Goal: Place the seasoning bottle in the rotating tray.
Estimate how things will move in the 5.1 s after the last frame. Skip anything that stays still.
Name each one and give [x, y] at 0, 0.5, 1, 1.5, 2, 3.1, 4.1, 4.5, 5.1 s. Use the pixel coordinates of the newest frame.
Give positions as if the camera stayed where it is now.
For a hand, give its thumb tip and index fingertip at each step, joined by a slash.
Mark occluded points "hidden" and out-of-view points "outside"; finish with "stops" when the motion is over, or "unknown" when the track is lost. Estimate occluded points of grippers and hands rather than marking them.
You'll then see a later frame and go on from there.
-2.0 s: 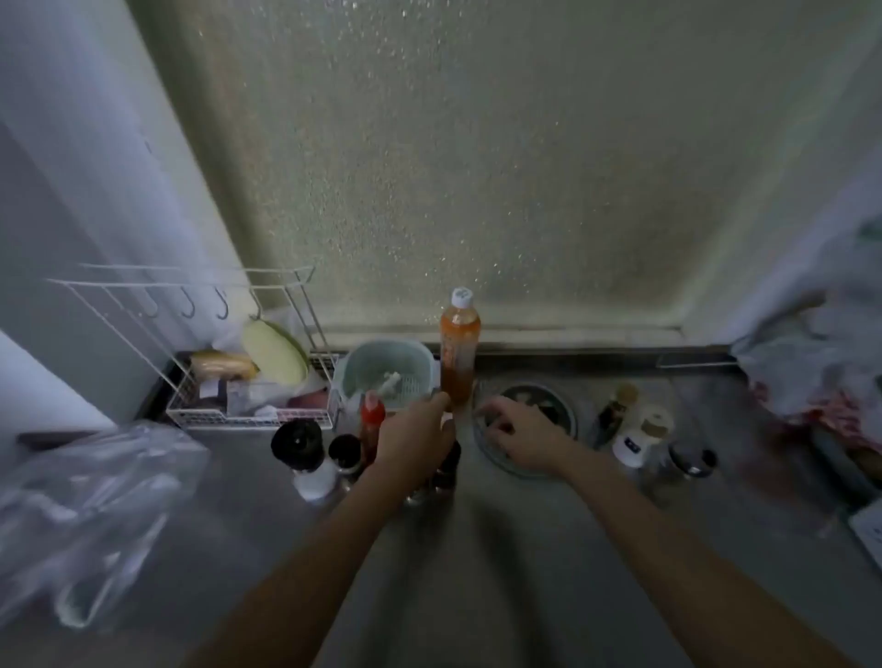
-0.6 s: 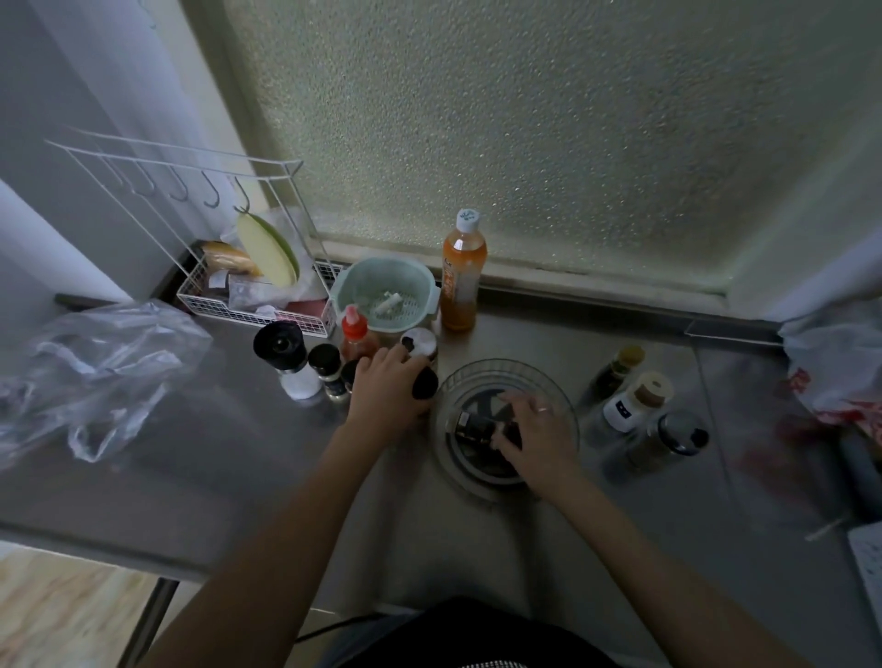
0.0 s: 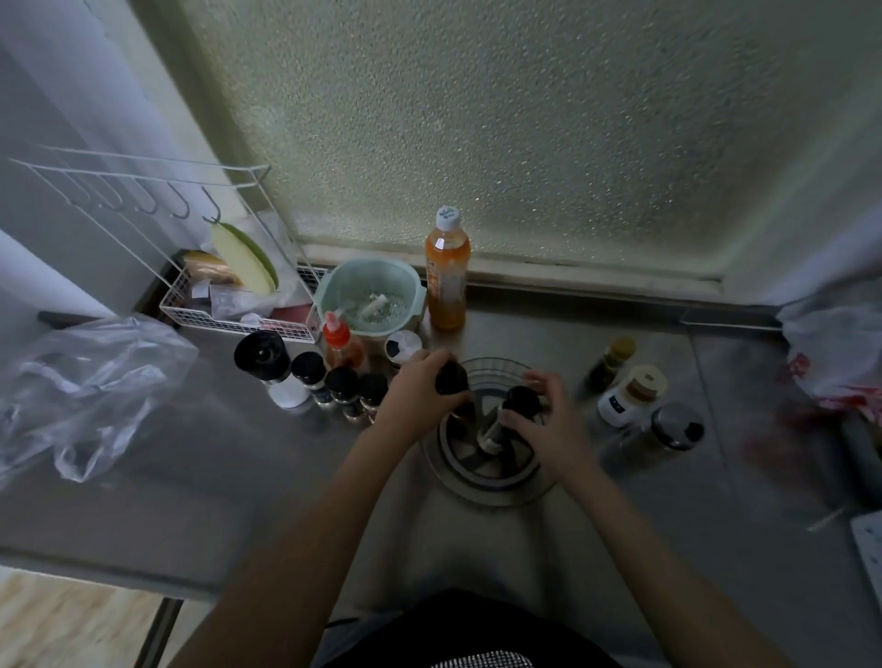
small black-capped spice jar: [453, 386] [463, 400] stops
small black-capped spice jar: [373, 394] [373, 394] [389, 397] [407, 400] [436, 418] [430, 447] stops
small black-capped spice jar: [346, 391] [346, 391] [346, 391] [346, 391] [346, 391] [345, 386] [407, 391] [441, 400] [447, 407]
white bottle with beige cap: [630, 395] [630, 395] [622, 397] [606, 380] [528, 394] [521, 390] stops
glass dispenser with steel lid: [659, 435] [659, 435] [636, 436] [609, 437] [543, 447] [544, 437] stops
small dark bottle with yellow cap: [609, 365] [609, 365] [609, 365] [609, 365] [609, 365] [609, 365] [511, 366] [508, 362] [502, 355]
left hand: [472, 395]/[455, 368] [469, 423]/[468, 384] [385, 394]/[373, 385] [419, 396]/[401, 387] [453, 413]/[437, 396] [362, 396]/[342, 363] [421, 394]/[403, 367] [452, 401]/[446, 374] [378, 408]/[375, 396]
right hand: [499, 411]/[520, 374] [486, 435]/[490, 384] [617, 392]/[650, 367] [597, 393]/[637, 370] [514, 397]/[529, 363] [626, 351]/[646, 305] [522, 352]/[507, 331] [421, 339]/[410, 316] [410, 356]/[416, 321]

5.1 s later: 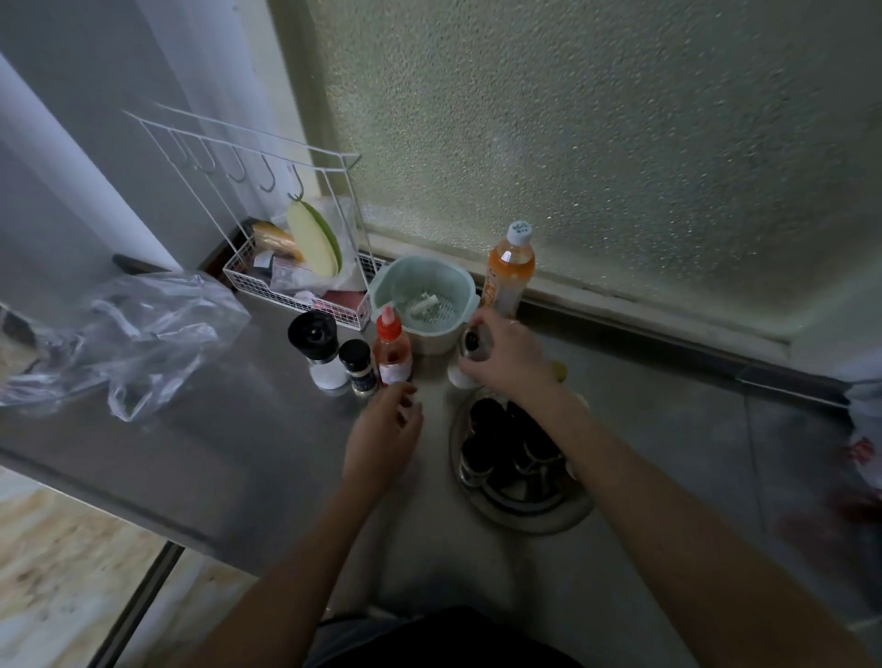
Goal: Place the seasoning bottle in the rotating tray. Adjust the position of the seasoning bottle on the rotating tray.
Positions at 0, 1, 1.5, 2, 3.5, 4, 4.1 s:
small black-capped spice jar: [358, 366] [353, 360] [356, 365] [428, 375] [485, 422] stops
white shaker with silver lid: [470, 353] [516, 378] [515, 390] [514, 410] stops
red-capped sauce squeeze bottle: [393, 347] [393, 347] [387, 351] [511, 346] [562, 501] [550, 529] [556, 525]
salt grinder with black top: [320, 351] [320, 351] [320, 351] [320, 351] [362, 359] [551, 434] [564, 465]
left hand: [418, 408]/[416, 395] [376, 363]/[345, 361] [385, 364]/[352, 364] [454, 366]/[424, 365] [388, 362]/[362, 333] [600, 401]/[579, 345] [609, 438]/[602, 381]
right hand: [459, 363]/[471, 330] [502, 365]/[503, 356] [383, 349]/[386, 322] [531, 311]/[550, 305] [554, 456]/[542, 419] [511, 447]/[547, 403] [527, 464]/[553, 399]

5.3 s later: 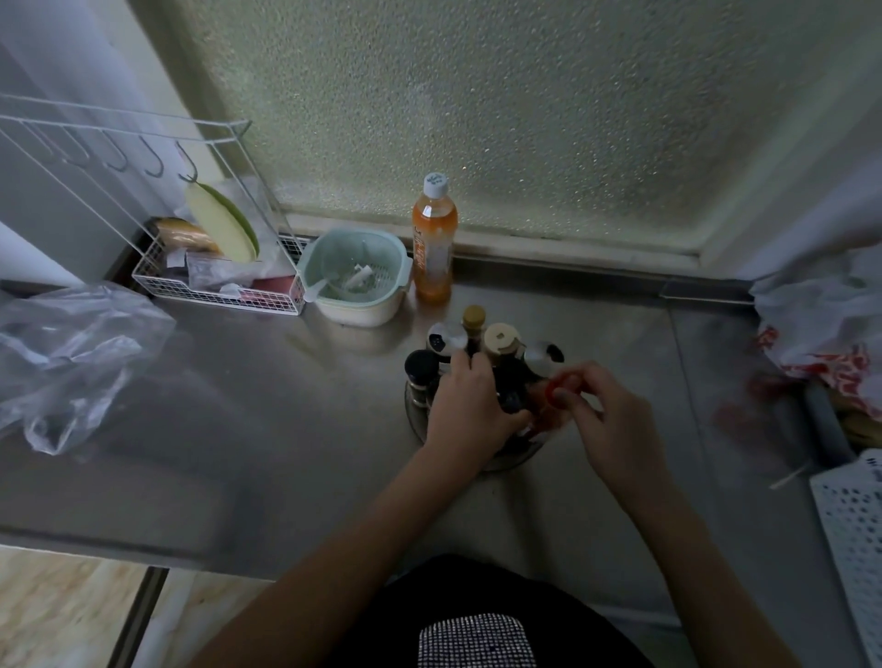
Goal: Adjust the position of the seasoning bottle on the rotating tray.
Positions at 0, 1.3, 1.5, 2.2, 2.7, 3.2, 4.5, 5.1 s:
small black-capped spice jar: [422, 376] [424, 395] [432, 396] [440, 389] stops
white shaker with silver lid: [445, 342] [445, 342] [445, 342] [445, 342] [445, 342] [435, 345] [591, 402] [565, 387]
red-capped sauce squeeze bottle: [549, 408] [553, 464] [549, 457] [512, 437] [467, 417] [473, 440] [473, 438] [480, 445]
salt grinder with black top: [510, 406] [516, 422] [516, 422] [518, 418] [519, 416] [527, 418] stops
left hand: [529, 408]/[493, 366] [425, 353]/[421, 342] [430, 367]/[426, 350] [543, 468]/[530, 414] [487, 419]/[489, 398] [500, 446]/[494, 415] [495, 441]/[492, 406] [500, 449]/[505, 405]
right hand: [558, 391]/[550, 380] [583, 418]/[567, 422] [583, 405]/[568, 407] [563, 359]/[547, 360] [502, 443]/[520, 390] [410, 359]/[417, 319] [563, 410]/[580, 358] [541, 405]/[532, 366]

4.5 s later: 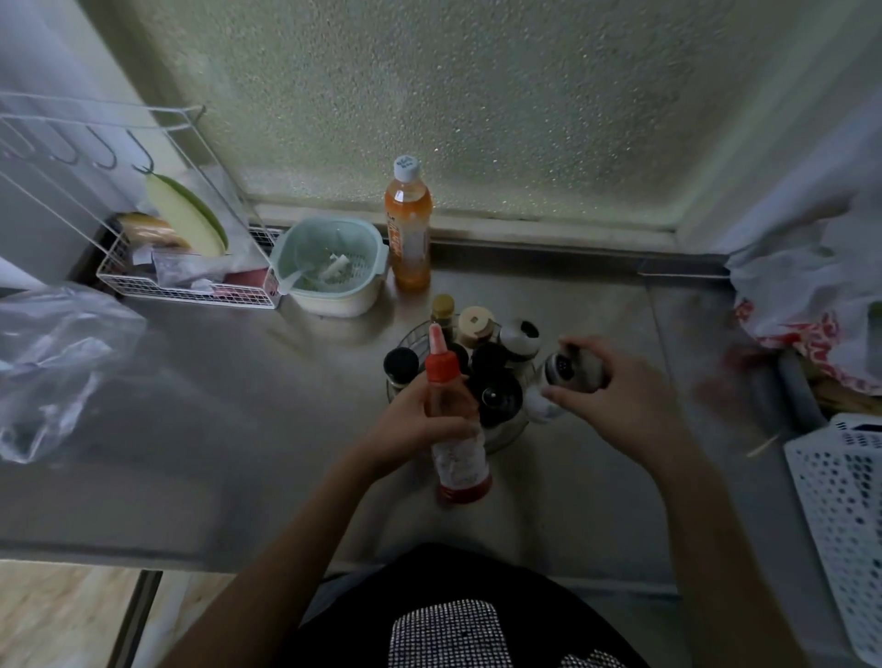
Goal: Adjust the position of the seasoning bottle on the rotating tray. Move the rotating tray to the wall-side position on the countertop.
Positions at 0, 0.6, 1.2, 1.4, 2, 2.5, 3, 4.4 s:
white bottle with beige cap: [474, 328] [474, 328] [461, 319] [463, 313] [437, 321] stops
white shaker with silver lid: [558, 381] [535, 368] [532, 352] stops
red-capped sauce squeeze bottle: [453, 424] [461, 430] [465, 437] [466, 436] [516, 414] [592, 433] [564, 396] [623, 390]
salt grinder with black top: [498, 399] [498, 399] [498, 399] [498, 399] [509, 398] [518, 396] [464, 335] [528, 375]
left hand: [475, 426]/[471, 391] [481, 433]/[484, 390] [486, 444]/[480, 387] [484, 444]/[480, 389] [554, 431]/[528, 379] [527, 422]/[522, 361] [484, 326]/[442, 277] [540, 403]/[524, 346]
right hand: [541, 391]/[557, 339] [521, 387]/[511, 349] [451, 333]/[453, 305] [459, 325]/[447, 294] [501, 386]/[507, 356] [597, 409]/[608, 382] [568, 377]/[585, 357] [630, 377]/[662, 363]

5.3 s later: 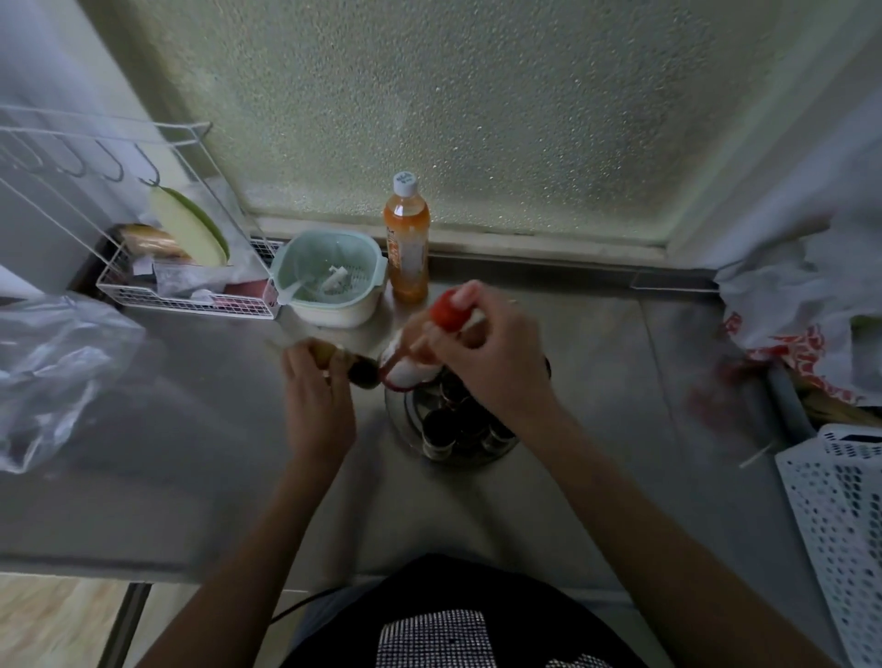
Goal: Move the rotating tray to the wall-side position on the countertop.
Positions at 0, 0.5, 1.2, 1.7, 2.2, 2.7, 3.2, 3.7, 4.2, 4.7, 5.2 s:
small black-capped spice jar: [499, 435] [499, 435] [491, 429] [487, 426] [480, 418] [453, 429] [463, 427] stops
small black-capped spice jar: [440, 432] [440, 432] [424, 415] [475, 390] stops
small dark bottle with yellow cap: [345, 364] [371, 393] [368, 384] [395, 388] [399, 398] [400, 403] [414, 417] [443, 425] [431, 430] stops
red-capped sauce squeeze bottle: [426, 342] [402, 366] [405, 359] stops
left hand: [335, 354]/[328, 356] [387, 398]/[372, 387] [378, 383]/[361, 381] [411, 394]/[394, 389] [411, 403]/[393, 397] [414, 409]/[395, 401] [427, 425]/[413, 408] [452, 435]/[443, 407] [397, 410]/[375, 407] [401, 427]/[398, 409] [446, 450]/[395, 392]
right hand: [421, 325]/[446, 311] [404, 358]/[395, 342] [417, 420]/[406, 387] [477, 413]/[490, 377] [481, 435]/[471, 396] [440, 451]/[450, 404] [460, 441]/[481, 434] [483, 468]/[492, 459] [441, 442]/[470, 414] [475, 455]/[481, 415] [502, 436]/[512, 429]

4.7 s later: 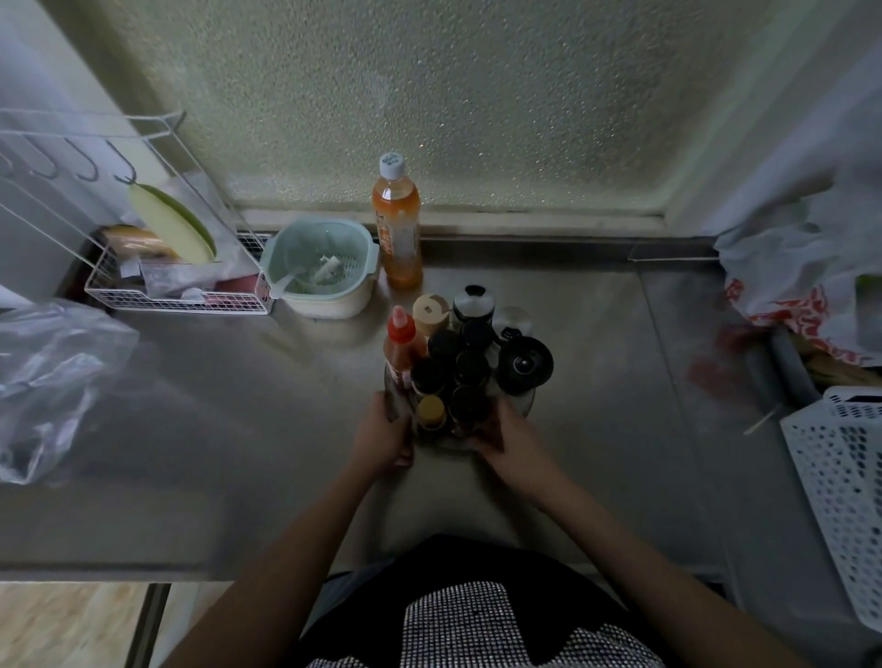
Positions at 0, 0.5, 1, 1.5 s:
round clear rotating tray: [459, 384] [460, 385] [482, 312] [484, 295]
left hand: [403, 415]/[399, 398] [449, 436]/[394, 381] [468, 349]/[408, 316] [471, 327]/[429, 295]
right hand: [478, 439]/[482, 398] [505, 418]/[514, 411] [508, 347]/[526, 334] [510, 325]/[527, 316]

